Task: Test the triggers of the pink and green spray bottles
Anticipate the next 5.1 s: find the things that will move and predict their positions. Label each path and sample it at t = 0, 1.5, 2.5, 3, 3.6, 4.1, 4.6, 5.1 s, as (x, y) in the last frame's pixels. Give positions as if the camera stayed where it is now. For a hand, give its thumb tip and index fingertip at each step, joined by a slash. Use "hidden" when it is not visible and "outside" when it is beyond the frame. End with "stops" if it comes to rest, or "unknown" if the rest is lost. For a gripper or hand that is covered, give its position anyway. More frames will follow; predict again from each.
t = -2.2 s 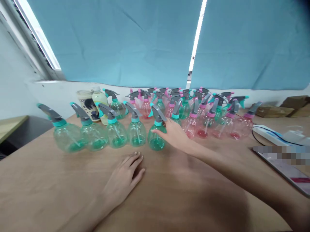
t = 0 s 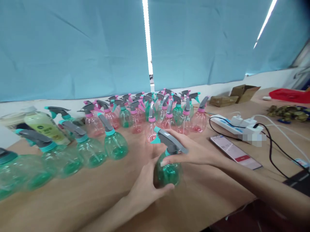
green spray bottle: (169, 164) (160, 151) (162, 152) (163, 152) stops
left hand: (172, 184)/(165, 157) (159, 181)/(157, 163) stops
right hand: (162, 166)/(157, 140) (153, 140)/(154, 141) (157, 143)/(159, 142) (156, 141)/(161, 143) (154, 143)/(153, 138) (154, 144)/(153, 138) (154, 141)/(159, 143) (156, 143)/(162, 145)

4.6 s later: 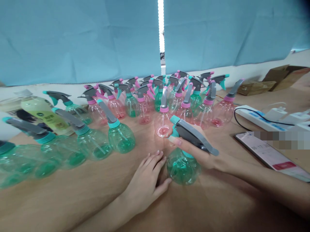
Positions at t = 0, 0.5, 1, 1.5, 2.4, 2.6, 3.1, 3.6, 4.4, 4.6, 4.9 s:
right hand: (170, 141)/(177, 144) (172, 143)/(180, 146) (168, 144)/(178, 142) (170, 144)/(173, 139) (172, 142)/(184, 146) (170, 144)/(180, 142) (169, 144)/(180, 141) (169, 142)/(179, 142) (169, 143)/(177, 142) (168, 144)/(182, 143) (169, 144)/(184, 142)

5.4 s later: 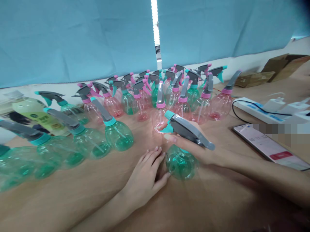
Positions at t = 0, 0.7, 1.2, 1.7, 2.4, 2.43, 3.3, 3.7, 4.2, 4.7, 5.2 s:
green spray bottle: (182, 152) (182, 152) (182, 152) (182, 152) (182, 152) (182, 152) (181, 153) (180, 152) (180, 153) (177, 154) (155, 146)
left hand: (167, 174)/(165, 155) (168, 174)/(166, 156) (168, 174)/(165, 156) (167, 174)/(165, 156) (168, 174)/(167, 156) (167, 174)/(167, 156) (161, 167)/(166, 156) (161, 168)/(166, 156) (162, 168)/(166, 157) (160, 168)/(165, 159) (147, 164)/(148, 167)
right hand: (166, 142)/(175, 137) (166, 140)/(173, 136) (165, 140)/(170, 135) (164, 141)/(173, 135) (165, 141)/(174, 136) (164, 141)/(174, 136) (164, 142)/(165, 135) (164, 139)/(168, 135) (166, 137)/(166, 135) (164, 137)/(166, 137) (137, 130)/(135, 126)

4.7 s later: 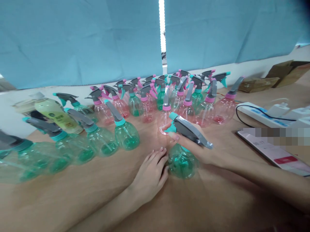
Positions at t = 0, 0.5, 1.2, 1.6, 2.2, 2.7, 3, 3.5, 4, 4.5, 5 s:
green spray bottle: (183, 152) (162, 145) (148, 130) (146, 127) (147, 126) stops
pink spray bottle: (166, 119) (166, 119) (166, 119) (166, 119) (166, 119) (166, 119) (166, 119) (162, 121) (180, 162) (221, 172) (195, 147)
left hand: (165, 167)/(170, 158) (154, 162)/(155, 164) (169, 179)/(173, 179) (169, 177)/(174, 176) (169, 176)/(173, 174) (170, 177)/(174, 174) (170, 177)/(175, 174) (169, 176)/(174, 175) (174, 173)/(167, 151) (212, 185)/(193, 152) (191, 170)/(181, 144)
right hand: (171, 136)/(174, 135) (147, 129)/(144, 125) (131, 114)/(136, 115) (129, 113)/(138, 115) (146, 132)/(148, 115) (136, 120)/(143, 107) (155, 127)/(158, 117) (158, 115)/(168, 110) (180, 159)/(183, 145) (192, 149)/(190, 137) (189, 133)/(188, 131)

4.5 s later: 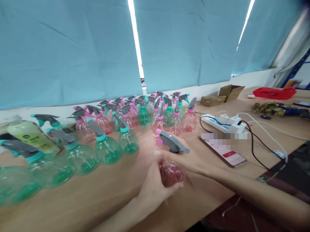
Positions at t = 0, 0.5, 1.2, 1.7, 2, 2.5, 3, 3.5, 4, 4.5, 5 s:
pink spray bottle: (172, 166) (161, 152) (150, 146) (151, 146) (151, 146) (149, 147) (150, 146) (151, 145) (151, 146) (150, 144) (153, 145)
left hand: (180, 184)/(167, 159) (165, 175)/(157, 153) (156, 176)/(152, 160) (156, 176)/(153, 160) (156, 175)/(152, 160) (156, 175)/(151, 158) (156, 175)/(152, 158) (156, 175)/(151, 157) (156, 176)/(152, 161) stops
right hand: (156, 153)/(158, 145) (159, 142)/(158, 141) (152, 139)/(152, 138) (152, 139)/(152, 138) (151, 140)/(152, 139) (145, 139)/(142, 134) (146, 140)/(141, 134) (149, 140)/(147, 138) (146, 138)/(152, 140) (147, 138)/(148, 136) (148, 138)/(151, 138)

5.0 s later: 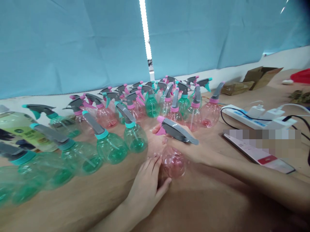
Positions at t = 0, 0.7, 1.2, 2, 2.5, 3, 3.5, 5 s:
pink spray bottle: (174, 153) (175, 154) (175, 153) (165, 150) (166, 150) stops
left hand: (169, 179)/(163, 160) (168, 179)/(165, 162) (169, 179)/(164, 164) (163, 174)/(159, 157) stops
right hand: (162, 138)/(166, 138) (161, 137)/(167, 140) (161, 138)/(167, 139) (152, 134)/(154, 134) (153, 134)/(156, 135) (154, 133)/(158, 135) (154, 131)/(162, 137) (156, 133)/(161, 136)

